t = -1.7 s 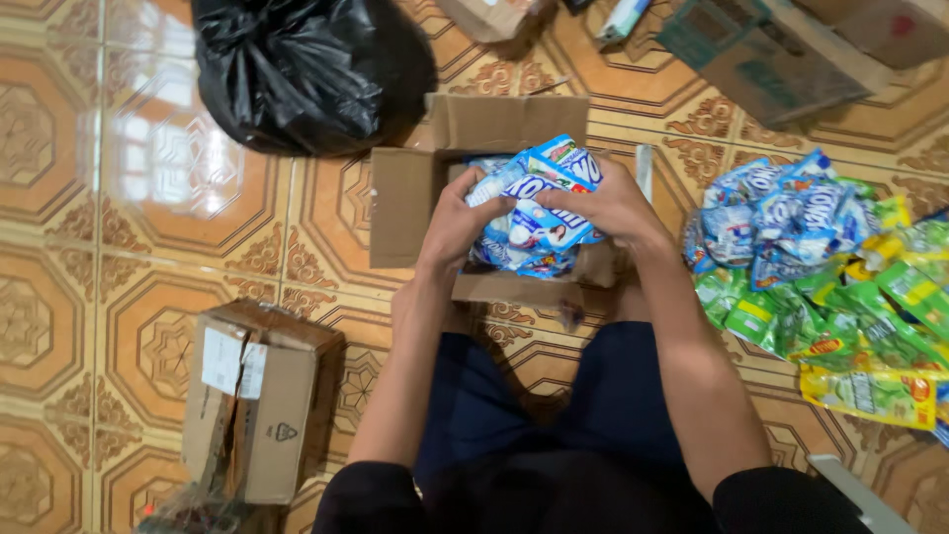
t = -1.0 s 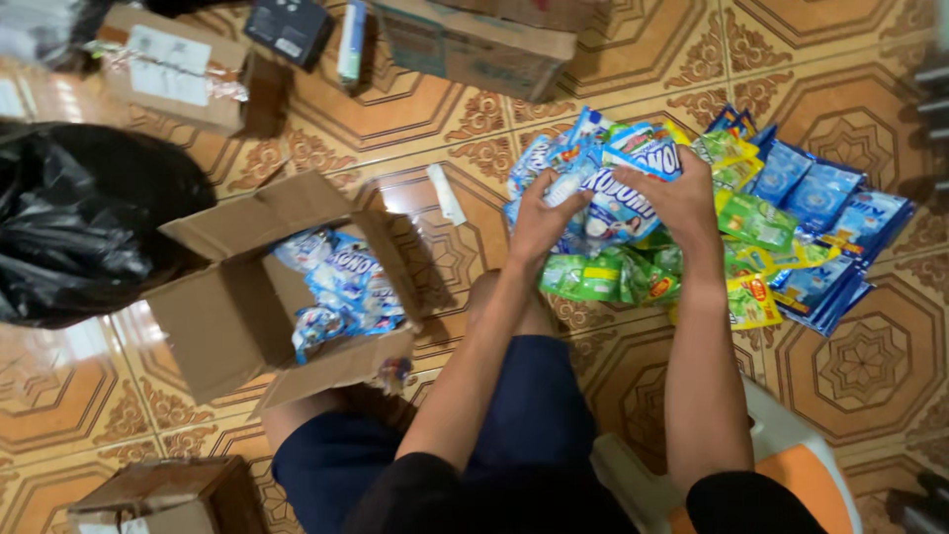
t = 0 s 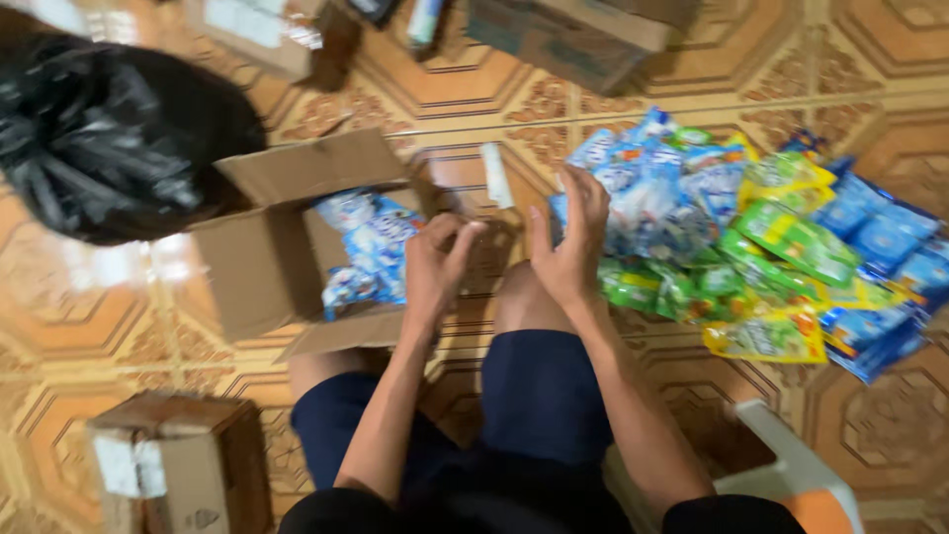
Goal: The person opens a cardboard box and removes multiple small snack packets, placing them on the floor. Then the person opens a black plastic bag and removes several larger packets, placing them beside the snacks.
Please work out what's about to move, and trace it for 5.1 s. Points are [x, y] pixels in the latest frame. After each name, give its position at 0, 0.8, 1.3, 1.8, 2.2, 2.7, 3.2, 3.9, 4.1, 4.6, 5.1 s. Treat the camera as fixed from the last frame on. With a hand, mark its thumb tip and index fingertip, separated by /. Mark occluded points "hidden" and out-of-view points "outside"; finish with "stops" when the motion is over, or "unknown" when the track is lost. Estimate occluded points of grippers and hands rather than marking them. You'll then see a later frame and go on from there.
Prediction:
blue and white Ekonomi packet with red price tag: hidden hidden hidden hidden hidden hidden hidden hidden hidden [350, 278] [289, 246]
left hand: [475, 223]/[470, 232] [371, 277]/[335, 239] [365, 287]/[315, 248] [347, 273]/[328, 262] [323, 262]/[315, 254] [333, 295]/[323, 266] [326, 287]/[317, 278] [311, 254]/[296, 241] [337, 279]/[320, 258] [340, 272]/[347, 256] [279, 254]/[276, 243]
right hand: [536, 207]/[562, 166] [357, 253]/[403, 217] [360, 255]/[386, 220] [348, 263]/[358, 249] [346, 270]/[352, 258] [330, 264]/[339, 250] [374, 238]/[389, 227] [353, 244]/[356, 233] [359, 252]/[348, 238] [393, 290]/[377, 277] [393, 294]/[380, 280]

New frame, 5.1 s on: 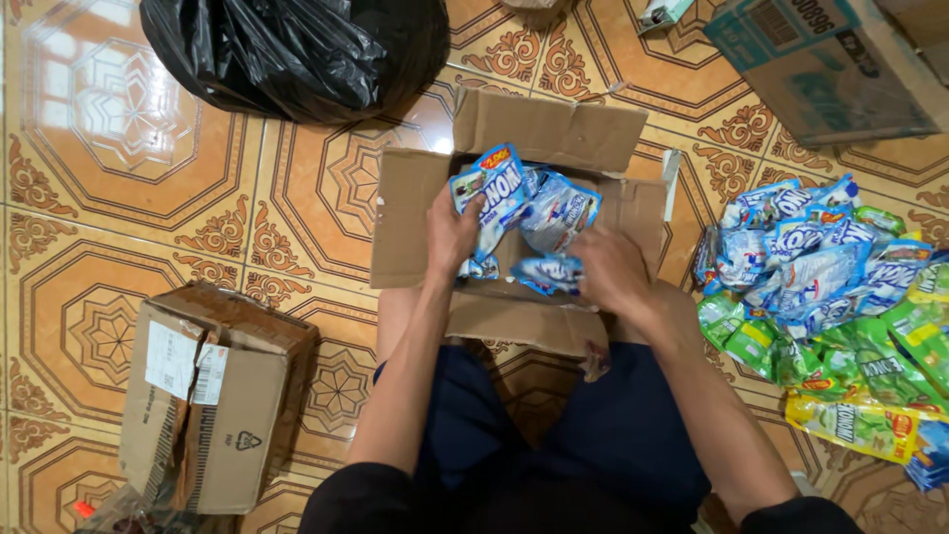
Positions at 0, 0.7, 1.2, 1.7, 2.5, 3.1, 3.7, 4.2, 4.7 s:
blue and white Ekonomi packet with red price tag: [494, 190] [508, 194] [508, 198] [518, 202] [518, 219] [513, 224] [525, 225] [474, 222] [484, 224]
crumpled blue and white packet: [560, 211] [549, 213] [542, 230] [550, 234] [548, 280] [557, 279] [570, 243] [587, 240] [585, 242]
left hand: [482, 195]/[477, 181] [511, 206]/[502, 188] [511, 204]/[503, 185] [514, 207]/[498, 175] [510, 201]/[497, 176] [505, 203]/[487, 179] [508, 215]/[501, 187] [457, 211]/[444, 189] [469, 210]/[456, 188]
right hand: [582, 276]/[571, 256] [545, 227]/[558, 197] [542, 247]/[557, 229] [551, 243]/[560, 225] [576, 286]/[566, 268] [583, 283]/[584, 271] [557, 260]/[558, 214] [517, 269]/[528, 243] [539, 266]/[531, 245]

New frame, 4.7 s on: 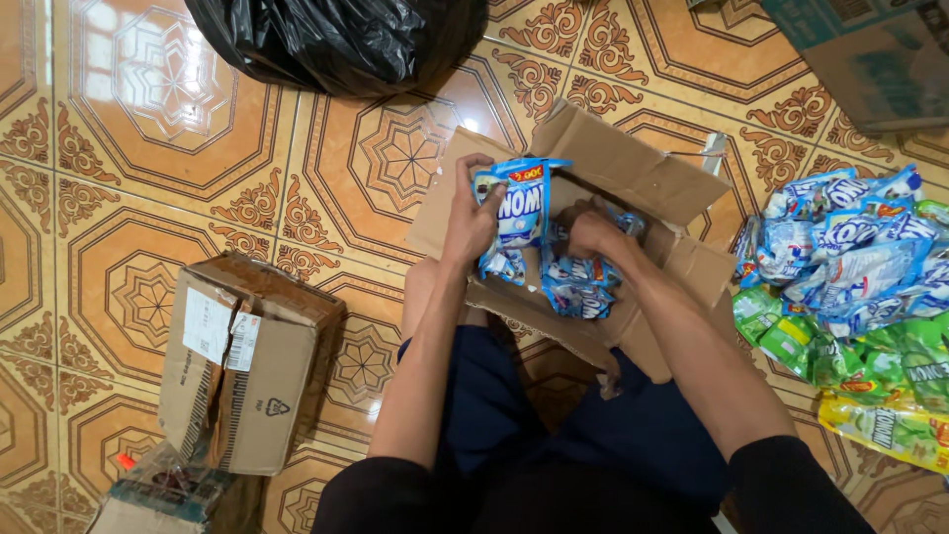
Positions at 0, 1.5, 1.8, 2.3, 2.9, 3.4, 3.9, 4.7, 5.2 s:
blue and white Ekonomi packet with red price tag: [516, 202] [580, 204] [841, 228] [915, 239] [893, 270] stops
crumpled blue and white packet: [615, 225] [635, 263] [889, 298] [914, 274] hidden hidden hidden hidden hidden
blue and white Ekonomi packet: hidden hidden hidden hidden hidden [553, 240] [553, 240] [531, 215] [530, 223]
blue and white Ekonomi packet: hidden hidden hidden hidden hidden [595, 296] [595, 296] [564, 292] [584, 278]
left hand: [501, 187]/[488, 164] [570, 190]/[556, 152] [840, 207]/[844, 166] [887, 247]/[890, 197] [783, 247]/[792, 194] [575, 258]/[544, 193] [550, 266]/[519, 225] [533, 220]/[533, 211] [520, 223]/[524, 212]
right hand: [567, 249]/[558, 228] [613, 281]/[621, 259] [880, 294]/[911, 273] [923, 261]/outside [845, 262]/[926, 229] [596, 237]/[626, 237] [599, 245]/[601, 247] [573, 276]/[592, 273] [584, 281]/[586, 278]

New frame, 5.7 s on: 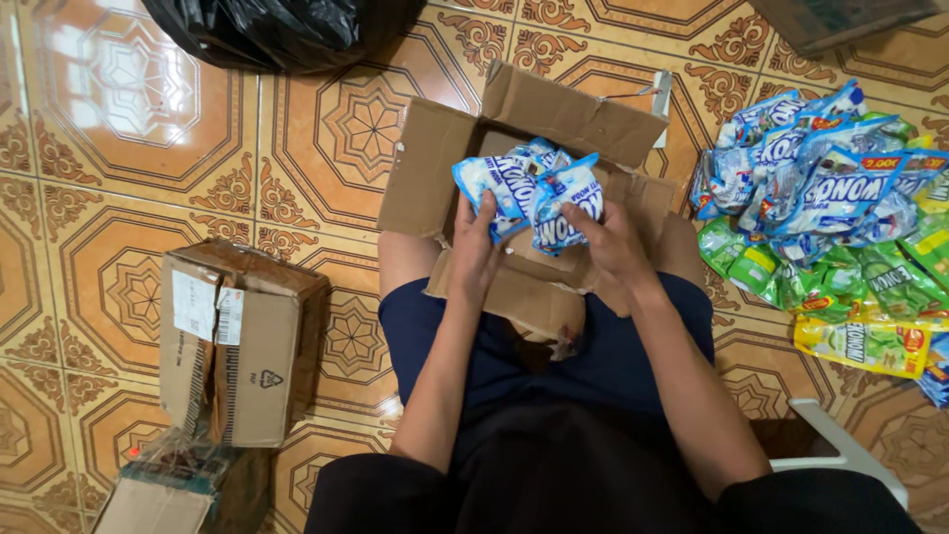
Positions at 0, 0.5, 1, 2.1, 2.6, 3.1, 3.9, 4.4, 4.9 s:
blue and white Ekonomi packet: [494, 193] [616, 173] [827, 150] [837, 164] stops
blue and white Ekonomi packet: [566, 205] [719, 196] [922, 176] [905, 184] stops
blue and white Ekonomi packet: hidden hidden [601, 164] [556, 154] [554, 166] [517, 167] [512, 199] stops
blue and white Ekonomi packet: hidden hidden [620, 198] [571, 174] [555, 210] [566, 188] [582, 191] [579, 211] [581, 197]
left hand: [487, 195]/[487, 174] [664, 210]/[635, 154] [873, 204]/[871, 139] [545, 158]/[530, 121] [547, 180]/[527, 150] [516, 170]/[511, 156] [502, 203]/[501, 187] stops
right hand: [566, 207]/[558, 212] [712, 202]/[700, 195] [913, 178]/[912, 184] [556, 187]/[580, 165] [556, 187]/[559, 190] [571, 190]/[581, 191] [543, 206]/[544, 179] [545, 198]/[540, 176] [531, 194]/[536, 181]

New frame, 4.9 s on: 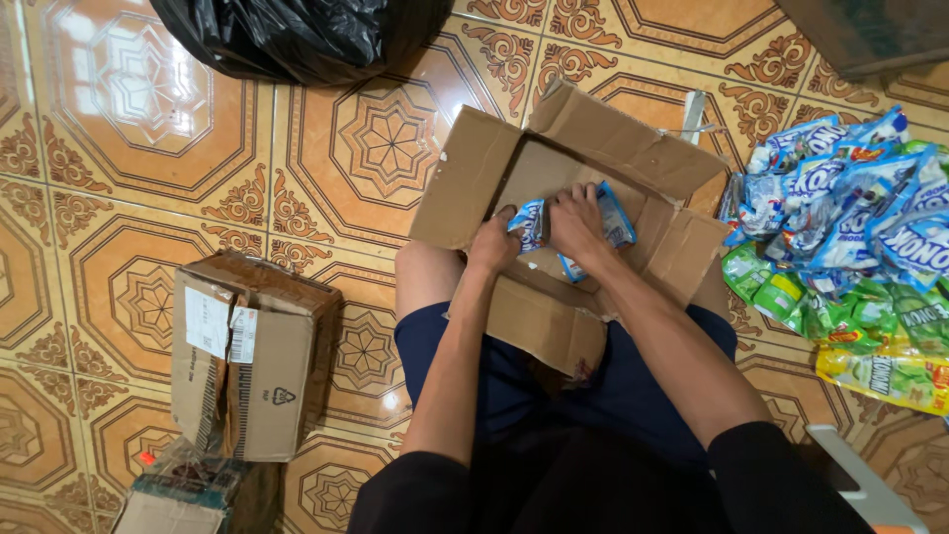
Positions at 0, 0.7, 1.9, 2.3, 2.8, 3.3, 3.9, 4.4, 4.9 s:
brown cardboard box with blue print and white label: [575, 225] [575, 225] [575, 225] [575, 225] [575, 225] [575, 225] [578, 224] [516, 189] [511, 174]
blue and white Ekonomi packet: [528, 225] [528, 229] [871, 256] outside hidden hidden hidden hidden hidden
blue and white Ekonomi packet: [599, 230] [596, 239] [874, 275] [922, 229] [928, 224] [934, 240] stops
left hand: [520, 231]/[516, 216] [523, 233]/[517, 216] [904, 285]/[895, 253] outside outside [937, 267]/outside [565, 314]/[565, 253] [482, 305]/[487, 294] [536, 257]/[504, 208]
right hand: [549, 224]/[555, 211] [570, 231]/[569, 225] [931, 301]/[946, 281] outside outside outside [663, 271]/[681, 249] [636, 207]/[637, 198] [574, 210]/[575, 192]

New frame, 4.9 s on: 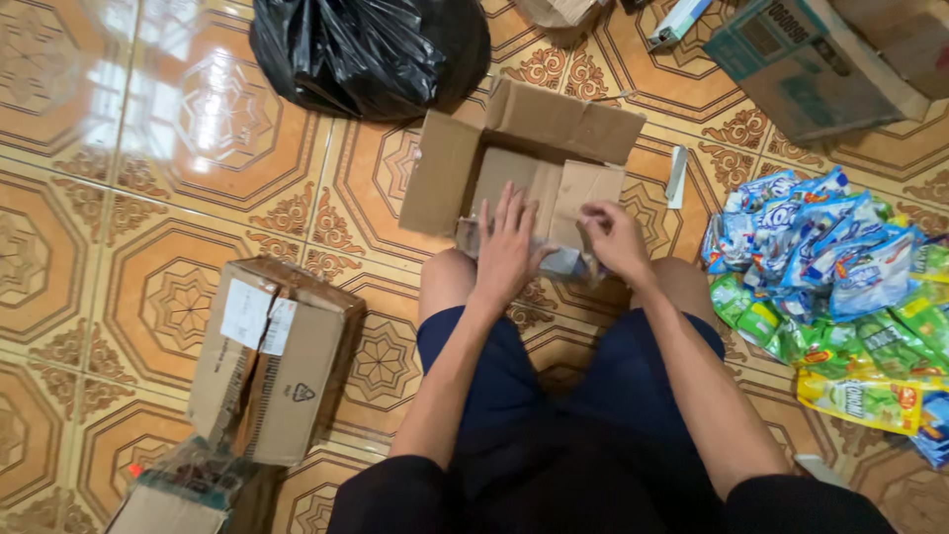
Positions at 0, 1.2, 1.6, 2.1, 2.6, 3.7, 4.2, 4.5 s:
brown cardboard box with blue print and white label: [534, 185] [543, 199] [545, 197] [554, 199] [564, 207] [579, 211] [573, 196] [445, 214]
left hand: [555, 249]/[533, 204] [450, 210]/[428, 169] [467, 217]/[457, 179] [480, 219]/[469, 183] [495, 210]/[488, 178] [519, 222]/[483, 176] [495, 203]/[470, 160] [355, 272]/[309, 241]
right hand: [587, 217]/[588, 204] [622, 144]/[647, 133] [601, 188]/[615, 153] [575, 234]/[614, 147] [571, 272]/[595, 156] [612, 195]/[643, 147] [637, 171]/[629, 154] [515, 199]/[504, 171]

